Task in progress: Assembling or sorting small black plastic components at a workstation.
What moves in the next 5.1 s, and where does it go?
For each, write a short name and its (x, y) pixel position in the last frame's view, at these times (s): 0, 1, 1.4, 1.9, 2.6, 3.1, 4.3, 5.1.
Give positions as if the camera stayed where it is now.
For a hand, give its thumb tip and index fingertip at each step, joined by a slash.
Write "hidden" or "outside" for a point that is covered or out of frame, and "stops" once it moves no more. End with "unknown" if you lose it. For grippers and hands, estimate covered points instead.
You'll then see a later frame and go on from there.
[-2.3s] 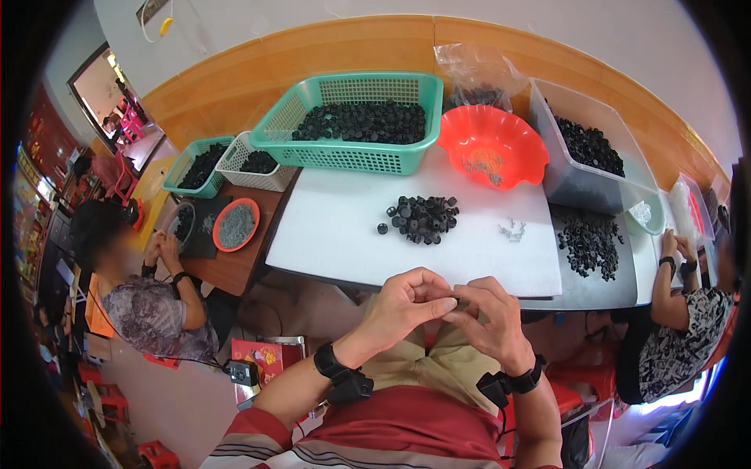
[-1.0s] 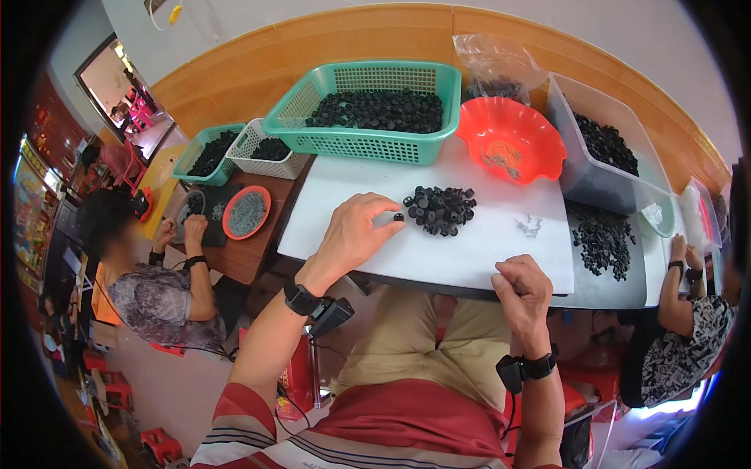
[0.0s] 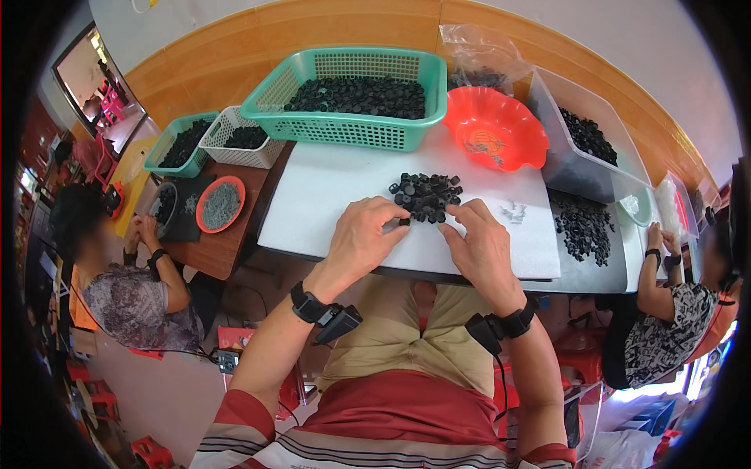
small black plastic insert: hidden hidden hidden (443, 254) hidden hidden hidden (499, 279)
left hand: (403, 230)/(403, 217) (407, 235)/(407, 223) (409, 238)/(408, 226) (431, 260)/(432, 248) (455, 277)/(457, 270) (466, 286)/(470, 279) (493, 274)/(493, 268) (488, 268)/(495, 271)
right hand: (446, 227)/(451, 212) (447, 233)/(445, 219) (445, 227)/(446, 221) (442, 266)/(449, 252) (517, 231)/(518, 223) (522, 223)/(518, 215) (501, 276)/(509, 269) (504, 281)/(509, 274)

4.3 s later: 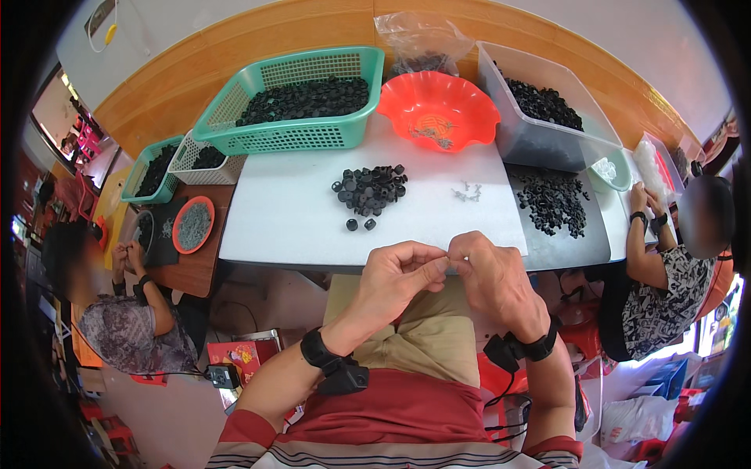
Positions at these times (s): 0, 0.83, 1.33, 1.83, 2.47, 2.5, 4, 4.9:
right hand: (456, 262)/(461, 254) (457, 267)/(460, 259) (455, 271)/(457, 262) (456, 276)/(454, 268) (457, 277)/(455, 270) (456, 277)/(454, 269) (438, 282)/(438, 250) (438, 272)/(443, 255)

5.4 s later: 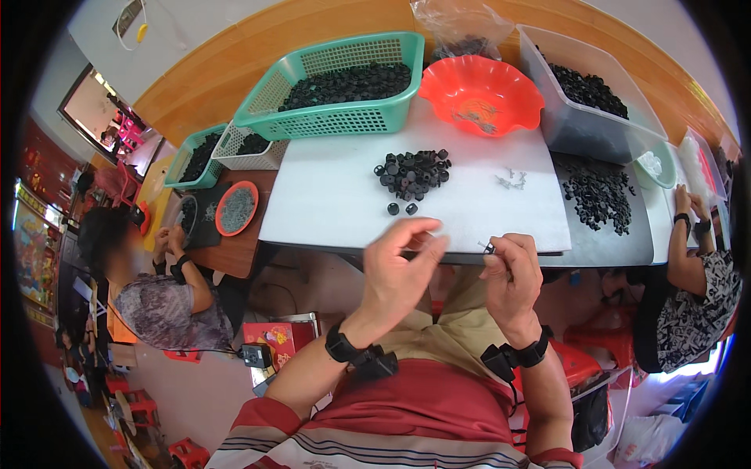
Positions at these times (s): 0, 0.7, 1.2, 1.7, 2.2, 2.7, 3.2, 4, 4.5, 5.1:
black plastic cap: (393, 209) (397, 214) (401, 224) (404, 228) (424, 234) (429, 235) (433, 237) (443, 245) (449, 247) (452, 251)
small black plastic insert: (490, 249) (489, 250) (487, 253) (481, 255) (471, 254) (462, 251) (449, 245) (448, 248) hidden hidden
small metal spring: (482, 245) (482, 246) (480, 249) (474, 252) (464, 249) (454, 247) (442, 242) hidden hidden hidden
left hand: (447, 248)/(443, 230) (393, 223)/(391, 209) (399, 231)/(400, 219) (404, 237)/(407, 222) (421, 246)/(425, 229) (414, 237)/(425, 221) (418, 237)/(431, 223) (429, 245)/(441, 232) (434, 248)/(444, 239) (439, 256)/(447, 245)
right hand: (484, 255)/(492, 240) (485, 257)/(493, 243) (482, 261)/(489, 246) (477, 262)/(482, 248) (465, 263)/(475, 248) (456, 258)/(465, 241) (449, 254)/(454, 235) (445, 257)/(452, 241) (451, 258)/(458, 241) (460, 261)/(459, 243)

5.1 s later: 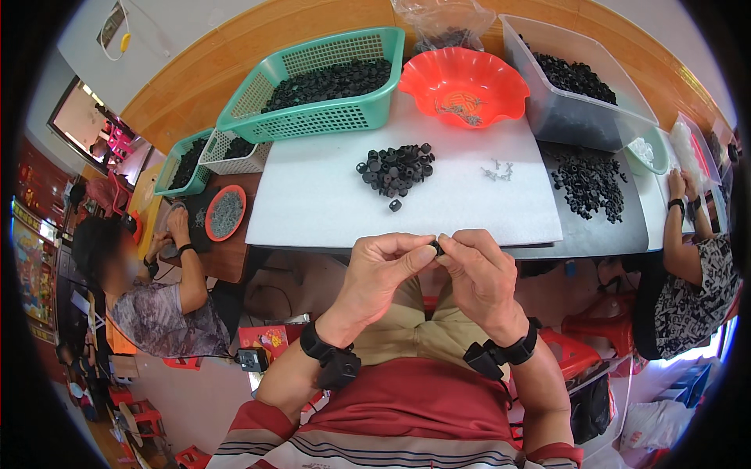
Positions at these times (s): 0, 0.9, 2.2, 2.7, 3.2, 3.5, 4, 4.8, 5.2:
black plastic cap: (437, 247) (440, 253) (433, 249) (435, 249) (435, 240) (404, 198) hidden hidden hidden
left hand: (424, 252)/(433, 241) (425, 258)/(427, 243) (434, 259)/(432, 244) (435, 259)/(433, 245) (434, 250)/(434, 235) (404, 211)/(402, 196) (322, 88)/(316, 81) (392, 218)/(392, 203) (396, 222)/(398, 210)
right hand: (446, 256)/(444, 239) (434, 268)/(435, 240) (515, 184)/(511, 176) (519, 186)/(519, 184) (524, 190)/(521, 186) (525, 193)/(518, 185) (526, 197)/(525, 191) stops

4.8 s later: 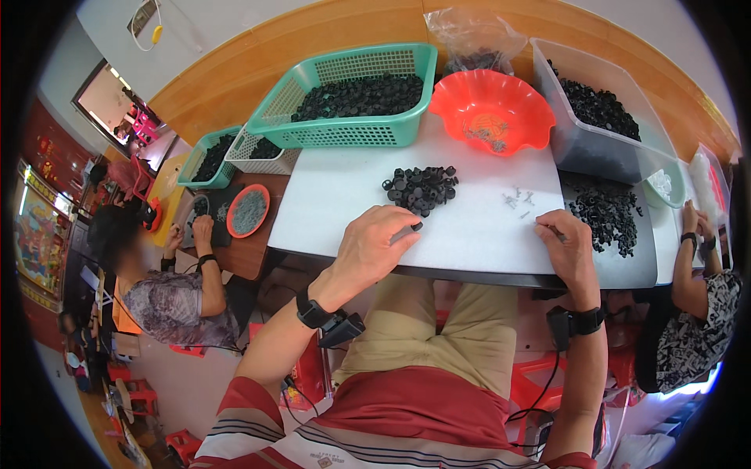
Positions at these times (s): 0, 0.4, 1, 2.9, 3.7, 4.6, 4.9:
small black plastic insert: hidden hidden hidden (431, 252) (447, 278) hidden hidden
small metal spring: (534, 222) (534, 222) (534, 224) (459, 263) (453, 277) hidden hidden
left hand: (414, 236)/(415, 221) (417, 240)/(420, 228) (412, 230)/(413, 214) (427, 262)/(432, 242) (443, 288)/(440, 266) (441, 297)/(448, 284) (441, 300)/(448, 285)
right hand: (540, 230)/(543, 225) (541, 229)/(544, 224) (541, 229)/(543, 224) (461, 273)/(463, 263) (456, 288)/(456, 279) (466, 295)/(467, 293) (458, 297)/(466, 293)

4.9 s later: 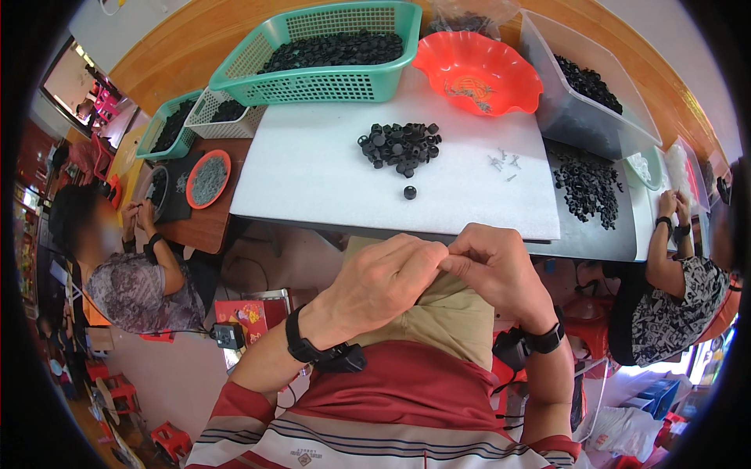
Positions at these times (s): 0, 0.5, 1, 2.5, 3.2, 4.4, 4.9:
black plastic cap: (410, 192) (410, 192) (410, 192) (410, 192) (410, 192) (415, 200) (422, 207)
small black plastic insert: hidden (438, 243) (439, 244) (445, 241) (446, 242) (477, 239) (475, 236)
small metal spring: hidden (439, 240) (439, 238) hidden hidden (470, 235) (467, 233)
left hand: (426, 267)/(438, 250) (429, 259)/(435, 236) (424, 247)/(431, 234) (426, 235)/(434, 233) (431, 238)/(436, 236) (415, 209)/(413, 198) (419, 217)/(423, 205)
right hand: (445, 263)/(453, 259) (450, 265)/(449, 243) (442, 258)/(443, 243) (438, 250)/(451, 234) (441, 249)/(452, 236) (469, 246)/(481, 234) (467, 244)/(479, 233)

